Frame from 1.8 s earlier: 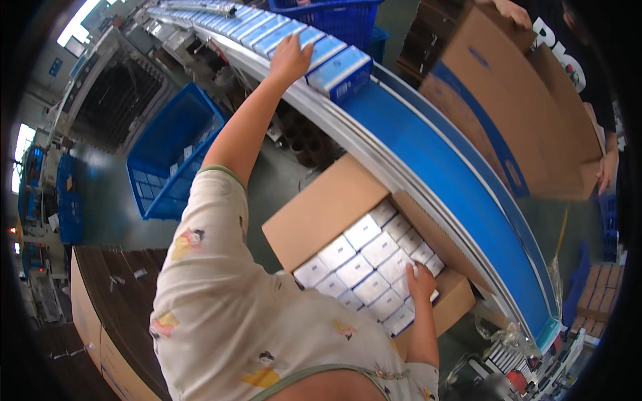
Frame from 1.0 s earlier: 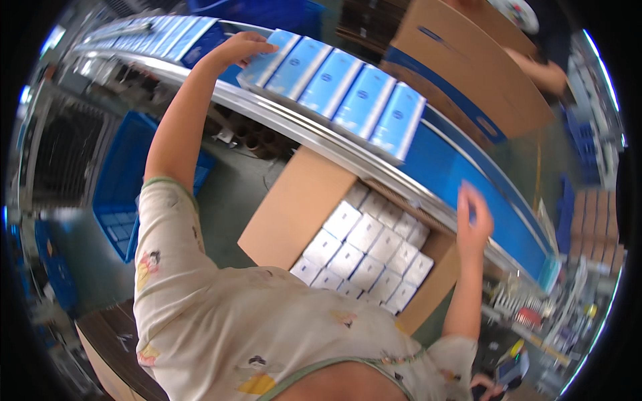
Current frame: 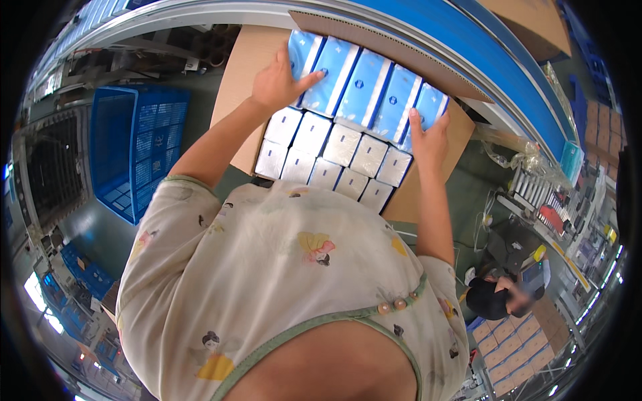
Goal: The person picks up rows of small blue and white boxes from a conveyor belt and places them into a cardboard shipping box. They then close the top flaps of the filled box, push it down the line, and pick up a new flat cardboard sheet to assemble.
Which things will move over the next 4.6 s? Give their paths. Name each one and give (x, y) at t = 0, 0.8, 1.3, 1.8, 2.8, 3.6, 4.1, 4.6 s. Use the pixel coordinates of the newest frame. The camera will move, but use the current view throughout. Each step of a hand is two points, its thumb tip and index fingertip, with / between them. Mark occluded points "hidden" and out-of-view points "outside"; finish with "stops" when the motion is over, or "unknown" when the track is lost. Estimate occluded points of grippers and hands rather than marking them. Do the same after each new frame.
brown cardboard shipping box: (341, 135) (341, 135) (341, 135) (346, 125) (359, 118) (347, 118) (333, 112) (331, 107)
row of five blue and white packs: (362, 90) (375, 76) (373, 77) (373, 77) hidden hidden hidden hidden
left hand: (325, 84)/(292, 41) (316, 93)/(323, 65) (258, 173)/(231, 159) (272, 192)/(268, 182) (389, 53)/(412, 26) (343, 149)/(352, 117) (343, 135)/(353, 112) (244, 127)/(237, 123)
right hand: (410, 114)/(439, 109) (425, 123)/(431, 110) (366, 224)/(371, 223) (364, 224)/(367, 220) (348, 188)/(358, 162) (432, 173)/(440, 176) (357, 149)/(390, 127) (351, 140)/(376, 121)

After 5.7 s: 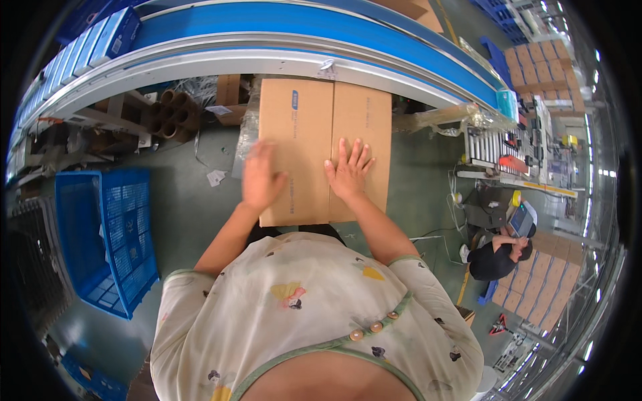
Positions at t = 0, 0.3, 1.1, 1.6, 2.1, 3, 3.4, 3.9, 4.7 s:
brown cardboard shipping box: (326, 152) (323, 153) (378, 168) (334, 160) (400, 180) (494, 157) (500, 127) (513, 127) (520, 128)
left hand: (283, 174)/(273, 145) (267, 181)/(268, 181) (334, 106)/(315, 105) (296, 89)/(280, 91) (380, 125)/(360, 127) (496, 121)/(484, 121) (491, 106)/(482, 107) (505, 115)/(498, 105) (474, 151)/(470, 155)
right hand: (328, 163)/(344, 140) (326, 159)/(340, 137) (411, 167)/(416, 156) (375, 181)/(361, 177) (425, 201)/(413, 197) (506, 180)/(499, 176) (513, 130)/(503, 129) (516, 130)/(519, 123) (514, 126)/(519, 120)

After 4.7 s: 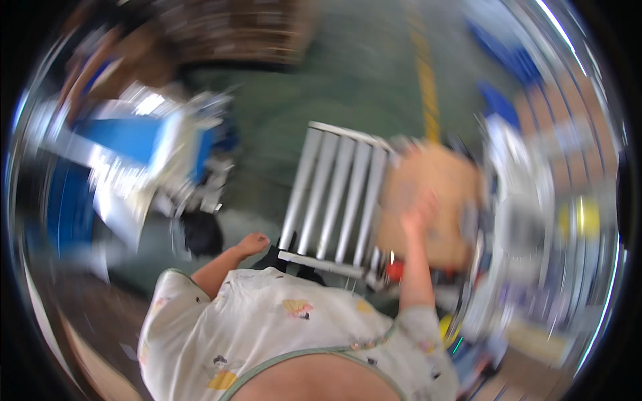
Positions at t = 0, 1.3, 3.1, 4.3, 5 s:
brown cardboard shipping box: hidden (99, 373) (53, 167) (66, 198) (59, 177)
left hand: (269, 238)/(267, 242) (137, 387)/(142, 385) unknown
right hand: (410, 205)/(424, 190) (81, 333)/(76, 332) (126, 231)/(133, 235) (36, 224)/(39, 219) (60, 204)/(62, 205)

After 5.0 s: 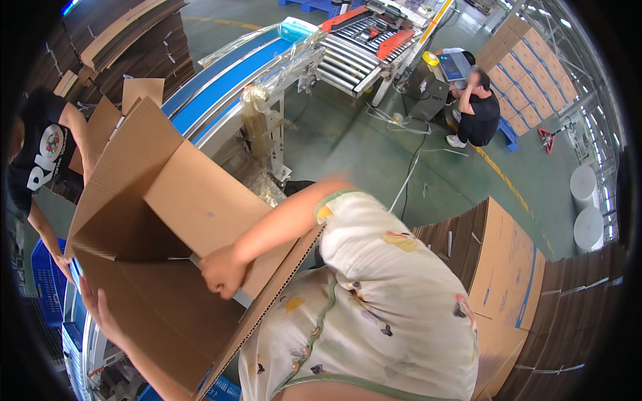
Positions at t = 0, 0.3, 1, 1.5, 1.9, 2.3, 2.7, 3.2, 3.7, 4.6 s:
brown cardboard shipping box: (181, 256) (189, 251) (194, 262) (201, 254) (230, 220) (239, 207) (233, 256) (230, 300) (224, 267) (217, 270)
left hand: (93, 292)/(84, 275) (221, 253)/(207, 228) (172, 299)/(165, 295) (155, 289)/(154, 284) (165, 291)/(174, 279) (213, 286)/(227, 289) (174, 363)/(177, 345) outside/(243, 394) (253, 350)/(254, 337) (180, 341)/(180, 336)
right hand: (224, 291)/(229, 283) (222, 244)/(252, 236) (102, 141)/(93, 125) (207, 196)/(191, 181) (242, 153)/(245, 126) (278, 126)/(292, 112) (288, 167)/(278, 175) (300, 221)/(288, 230) (250, 173)/(263, 190) (242, 208)/(239, 195)

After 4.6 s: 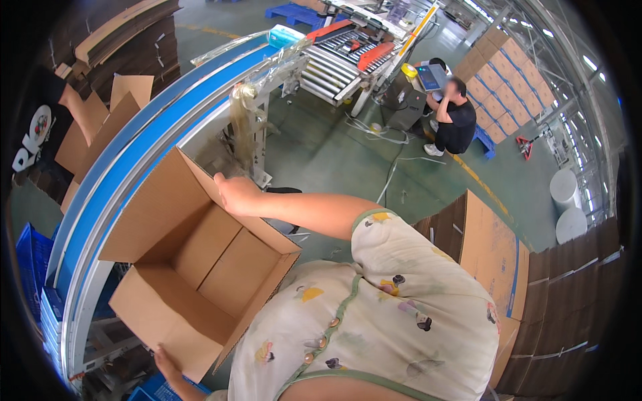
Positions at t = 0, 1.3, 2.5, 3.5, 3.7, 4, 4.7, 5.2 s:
brown cardboard shipping box: (199, 266) (213, 238) (207, 236) (215, 244) (205, 239) (202, 238) (202, 237) (210, 239)
left hand: (161, 345)/(161, 341) (175, 293)/(158, 290) (232, 321)/(221, 319) (212, 314)/(195, 306) (206, 314)/(193, 303) (206, 315)/(189, 304) (206, 318)/(189, 306) (220, 315)/(202, 316)
right hand: (227, 198)/(224, 185) (291, 281)/(278, 282) (270, 266)/(268, 261) (255, 209)/(252, 208) (248, 210)/(246, 202) (248, 208)/(245, 196) (246, 207)/(245, 196) (253, 206)/(254, 207)

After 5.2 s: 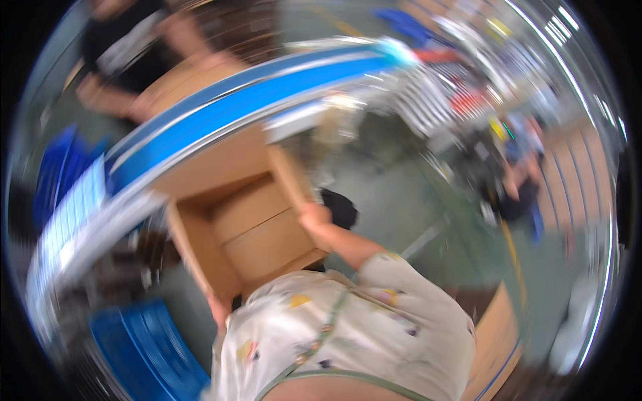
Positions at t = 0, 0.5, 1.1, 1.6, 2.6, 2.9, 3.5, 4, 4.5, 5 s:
brown cardboard shipping box: (249, 221) (258, 217) (252, 228) (243, 235) (195, 236) stops
row of five blue and white packs: hidden (97, 187) (110, 179) (116, 177) (151, 142) (243, 251) (256, 268) (241, 267) stops
row of five blue and white packs: hidden hidden (59, 228) (59, 228) (59, 228) (59, 228) (89, 198) (147, 145) (156, 202) (261, 252)
left hand: (226, 294)/(209, 286) (240, 290)/(224, 285) (92, 198)/(87, 197) (80, 204)/(78, 209) (128, 171)/(92, 160) (212, 261)/(186, 247) (77, 215)/(67, 217) (138, 157)/(119, 157) (154, 227)/(113, 205) (239, 245)/(230, 247)
right hand: (304, 216)/(305, 215) (321, 205)/(321, 190) (326, 208)/(329, 191) (312, 214)/(312, 201) (206, 107)/(222, 64) (282, 233)/(286, 210) (267, 251)/(268, 243) (189, 122)/(206, 110) (243, 171)/(260, 133) (274, 231)/(290, 222)

